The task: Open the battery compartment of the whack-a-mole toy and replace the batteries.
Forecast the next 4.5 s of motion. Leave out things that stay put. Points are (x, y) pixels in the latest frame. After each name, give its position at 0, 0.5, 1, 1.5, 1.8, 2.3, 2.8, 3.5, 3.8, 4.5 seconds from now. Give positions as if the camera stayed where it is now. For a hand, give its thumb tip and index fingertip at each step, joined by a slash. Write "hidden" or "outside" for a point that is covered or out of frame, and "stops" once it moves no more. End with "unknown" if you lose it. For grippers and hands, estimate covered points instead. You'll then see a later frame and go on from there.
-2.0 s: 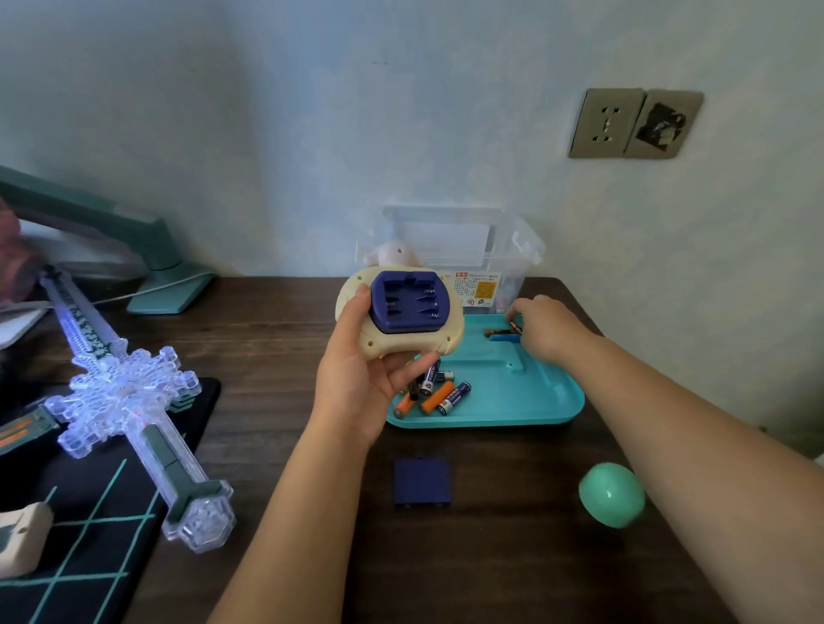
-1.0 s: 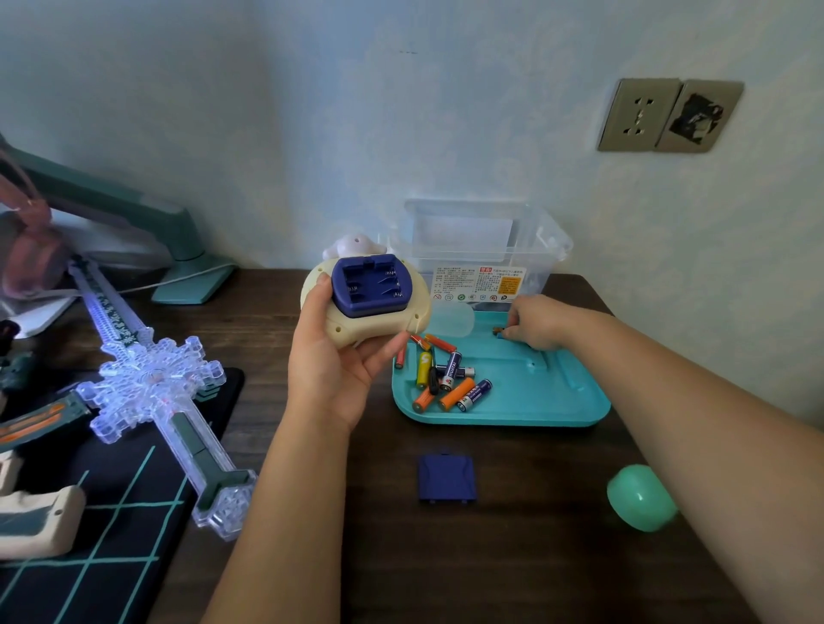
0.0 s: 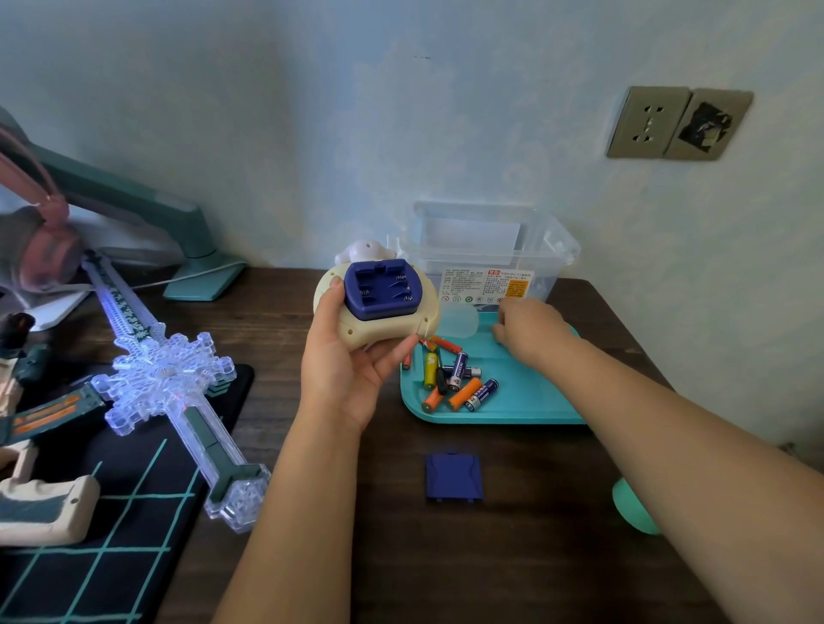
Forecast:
cream whack-a-mole toy: (376, 302) (375, 305) (372, 312) (379, 359) (374, 364) (367, 363) (371, 367) (373, 370) (372, 369) (333, 360)
black and gold battery: hidden hidden (519, 325) (474, 342) (434, 343) (433, 364) (403, 381) (406, 379) (407, 378) (352, 362)
blue battery: hidden hidden hidden (487, 359) (451, 378) (450, 398) (462, 398) (424, 415) (445, 403) (460, 419)
black and gold battery: hidden hidden hidden hidden (472, 402) (468, 427) hidden hidden hidden (460, 434)
left hand: (354, 283)/(378, 283) (353, 285)/(378, 285) (351, 291)/(373, 292) (355, 337)/(384, 340) (351, 350)/(384, 344) (337, 351)/(373, 342) (354, 356)/(373, 345) (355, 360)/(378, 346) (353, 362)/(376, 348) (304, 347)/(332, 339)
right hand: (497, 318)/(502, 315) (513, 324)/(511, 307) (522, 320)/(523, 309) (473, 340)/(460, 342) (449, 339)/(421, 341) (451, 349)/(418, 359) (409, 373)/(406, 367) (373, 387)/(376, 350) (377, 372)/(417, 358) (445, 388)/(425, 380)

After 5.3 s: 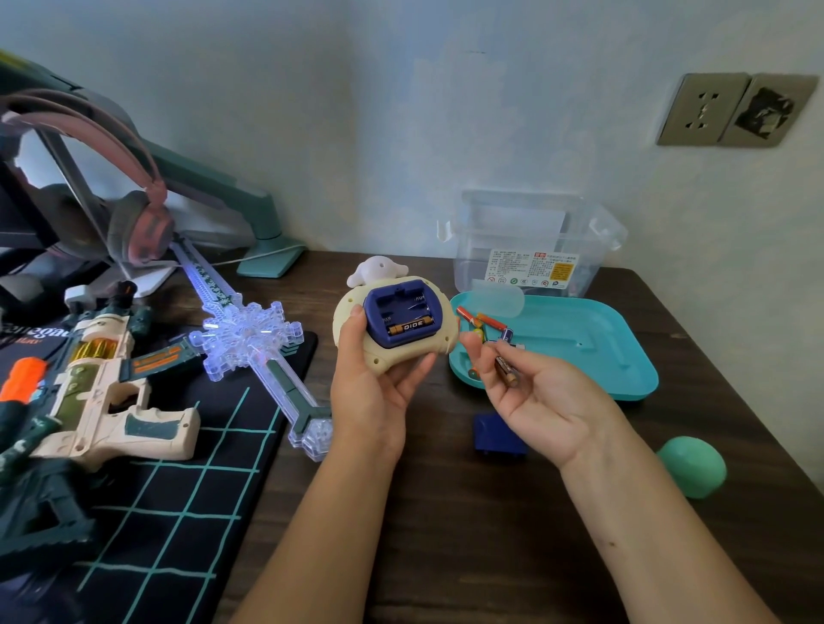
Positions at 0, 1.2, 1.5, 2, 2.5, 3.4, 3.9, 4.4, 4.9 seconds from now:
cream whack-a-mole toy: (395, 322) (404, 323) (417, 328) (433, 330) (432, 335) (416, 325) (418, 328) (428, 334) (430, 340)
black and gold battery: (411, 324) (419, 327) (436, 333) (447, 343) (442, 346) (423, 331) (427, 338) (440, 343) (449, 350)
blue battery: hidden (512, 340) (478, 324) (452, 329) (443, 332) (424, 319) (428, 325) (443, 332) (454, 338)
black and gold battery: (506, 371) (511, 387) (518, 342) hidden hidden (520, 330) (490, 316) (501, 295) (458, 315)
left hand: (370, 308)/(392, 302) (379, 309)/(403, 305) (395, 311)/(421, 308) (414, 316)/(442, 316) (416, 318)/(443, 322) (411, 319)/(393, 305) (413, 324)/(393, 304) (428, 327)/(398, 307) (435, 333)/(403, 310)
right hand: (491, 338)/(481, 324) (506, 323)/(484, 327) (477, 326)/(478, 314) (452, 329)/(451, 314) (439, 328)/(442, 321) (508, 329)/(499, 308) (488, 333)/(467, 308) (502, 303)/(511, 267) (468, 317)/(469, 296)

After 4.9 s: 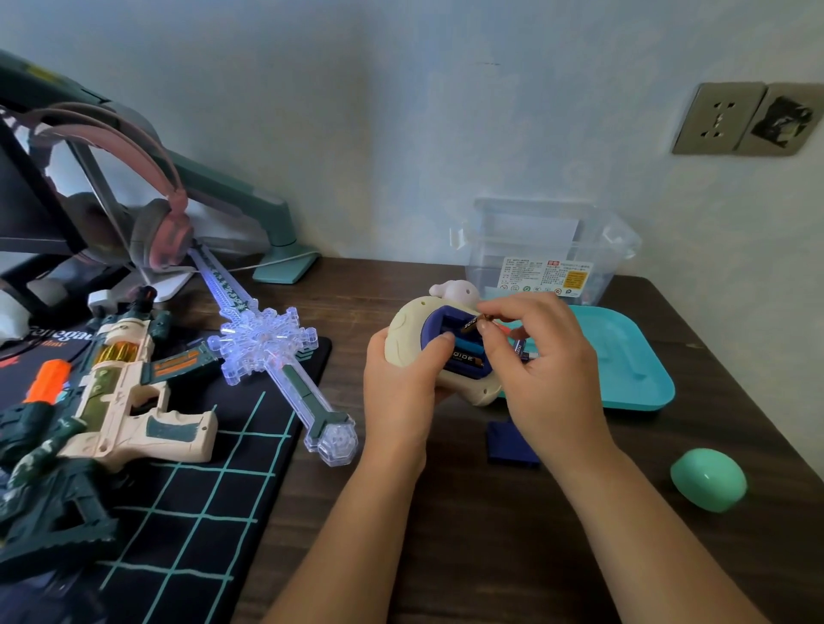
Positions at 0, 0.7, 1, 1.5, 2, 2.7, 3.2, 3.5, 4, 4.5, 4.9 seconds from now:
cream whack-a-mole toy: (444, 347) (450, 351) (443, 335) (423, 337) (452, 360) (447, 364) (447, 363) (451, 364) (451, 363) (450, 359) (467, 317)
dark blue battery cover: (511, 443) (511, 443) (511, 443) (508, 441) (468, 353) (460, 359) (460, 359) (464, 359) (464, 359) (465, 354) (489, 335)
black and gold battery: (463, 358) (472, 367) (457, 347) (433, 342) hidden hidden hidden hidden hidden hidden hidden
blue battery: (469, 346) (463, 338) (460, 334) (435, 330) hidden hidden hidden hidden hidden hidden hidden
black and gold battery: (474, 323) (469, 334) (459, 320) (433, 318) hidden hidden hidden hidden hidden hidden hidden
left hand: (449, 340)/(418, 317) (469, 351)/(435, 320) (441, 331)/(414, 308) (420, 324)/(397, 315) (418, 309)/(434, 317) (417, 316)/(429, 321) (416, 313)/(432, 323) (418, 312)/(435, 324) (418, 312)/(435, 323) (418, 310)/(429, 313) (433, 309)/(459, 294)
right hand: (484, 325)/(485, 305) (473, 334)/(478, 320) (505, 312)/(508, 303) (496, 441)/(497, 410) (470, 336)/(484, 326) (464, 346)/(483, 330) (477, 333)/(482, 333) (486, 328)/(484, 331) (483, 330)/(485, 330) (472, 337)/(497, 313) (497, 307)/(477, 301)

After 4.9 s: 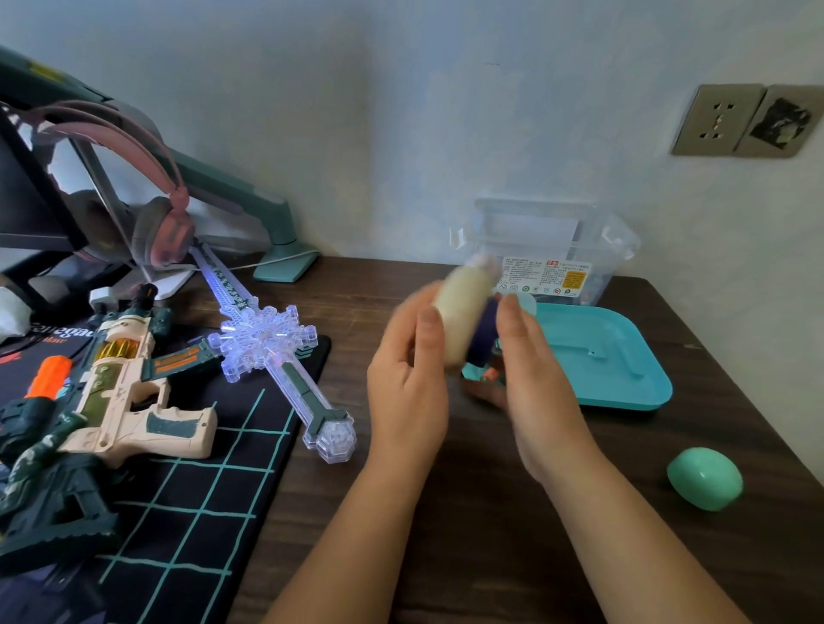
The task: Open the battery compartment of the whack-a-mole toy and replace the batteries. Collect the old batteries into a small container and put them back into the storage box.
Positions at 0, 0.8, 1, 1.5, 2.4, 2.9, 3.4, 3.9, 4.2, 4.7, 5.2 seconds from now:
cream whack-a-mole toy: (466, 314) (492, 366) (494, 367) (490, 367) (492, 370) (492, 370) (480, 360) (473, 349) (443, 354) (355, 315) (336, 303)
left hand: (432, 306)/(458, 292) (444, 328)/(466, 326) (448, 329)/(470, 331) (446, 326)/(465, 328) (445, 329)/(467, 332) (445, 331)/(466, 334) (423, 317)/(451, 324) (431, 337)/(457, 349) (410, 327)/(400, 314) (374, 319)/(345, 311) (392, 336)/(373, 315)
right hand: (495, 304)/(476, 299) (511, 319)/(513, 323) (513, 319)/(517, 323) (512, 319)/(512, 328) (510, 323)/(512, 328) (511, 322)/(512, 328) (522, 319)/(499, 325) (447, 367)/(485, 299) (472, 343)/(478, 325) (367, 325)/(383, 340) (445, 308)/(434, 299)

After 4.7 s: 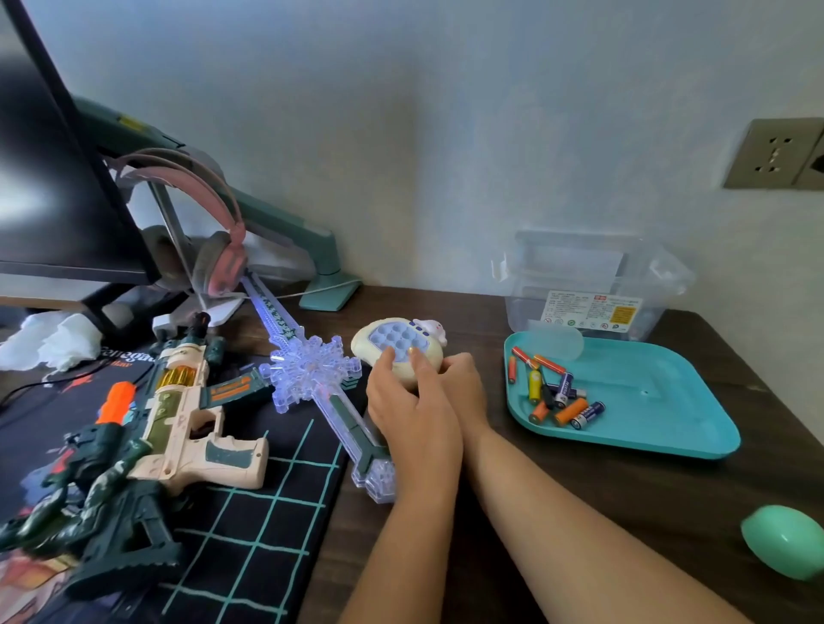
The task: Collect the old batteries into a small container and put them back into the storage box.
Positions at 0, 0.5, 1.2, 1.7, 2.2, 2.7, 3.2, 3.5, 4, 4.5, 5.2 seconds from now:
cream whack-a-mole toy: (398, 346) (379, 333) stops
small translucent cup: (556, 340) (556, 340) (544, 333) (480, 368) (483, 365) (480, 362) (483, 369) (481, 367) (482, 373) (479, 371) (486, 377)
orange battery: (541, 410) (541, 410) (541, 410) (541, 410) (541, 410) (541, 410) (532, 406) (527, 403) (511, 382) (489, 381) (495, 387)
purple and silver battery: (564, 390) (564, 390) (564, 390) (566, 392) (568, 395) (562, 398) (550, 401) (546, 398) (521, 376) (571, 399) (561, 399)
purple and silver battery: (575, 394) (575, 394) hidden hidden hidden (546, 406) (537, 405) hidden hidden hidden hidden
left hand: (421, 353)/(391, 343) (438, 370)/(419, 348) (484, 382)/(467, 355) (508, 379)/(478, 349) (488, 359)/(474, 345) (461, 356)/(468, 351) (465, 363)/(466, 358) (460, 358)/(467, 356) (464, 363)/(466, 361) (459, 360)/(464, 359) (468, 364)/(478, 362)
right hand: (410, 357)/(425, 371) (491, 342)/(479, 333) (537, 340)/(539, 306) (564, 350)/(553, 328) (560, 388)/(554, 379) (560, 394)/(548, 378) (539, 400)/(531, 379) (527, 395)/(528, 376) (506, 370)/(508, 359) (585, 380)/(580, 376) (548, 407)/(551, 386)

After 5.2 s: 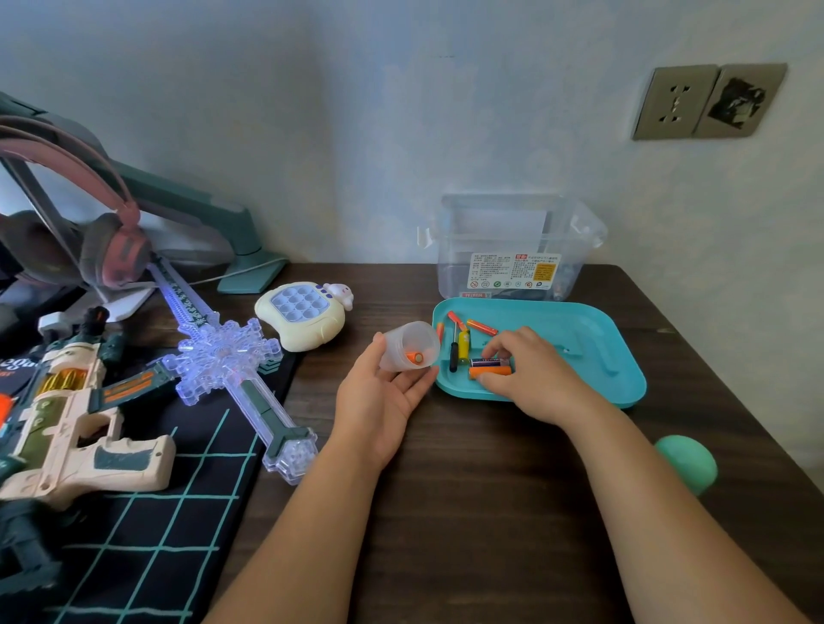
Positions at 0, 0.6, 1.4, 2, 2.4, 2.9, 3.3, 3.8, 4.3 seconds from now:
small translucent cup: (408, 347) (408, 349) (396, 346) stops
orange battery: (413, 356) (412, 357) (399, 355) (390, 354) (391, 358) (391, 358) (392, 358) (399, 354) (397, 352)
orange battery: (489, 371) (475, 368) (409, 344) (381, 342) stops
purple and silver battery: (512, 380) (512, 380) (512, 380) (503, 384) (499, 386) (406, 347) (385, 348) (389, 343) (386, 341)
purple and silver battery: (487, 362) (480, 359) (429, 347) (400, 346) (402, 349) (404, 347) stops
left hand: (390, 336)/(402, 333) (389, 339)/(407, 339) (384, 338)/(410, 337) (369, 330)/(399, 331) (371, 332)/(403, 333) (379, 338)/(423, 338) (376, 335)/(416, 334) (374, 335)/(400, 330) (375, 333)/(404, 328)
right hand: (474, 371)/(477, 350) (469, 371)/(460, 347) (405, 342)/(410, 321) (496, 357)/(494, 342) (494, 379)/(496, 382) (400, 345)/(392, 333) (418, 326)/(414, 325) (484, 316)/(489, 322) (445, 350)/(463, 331)

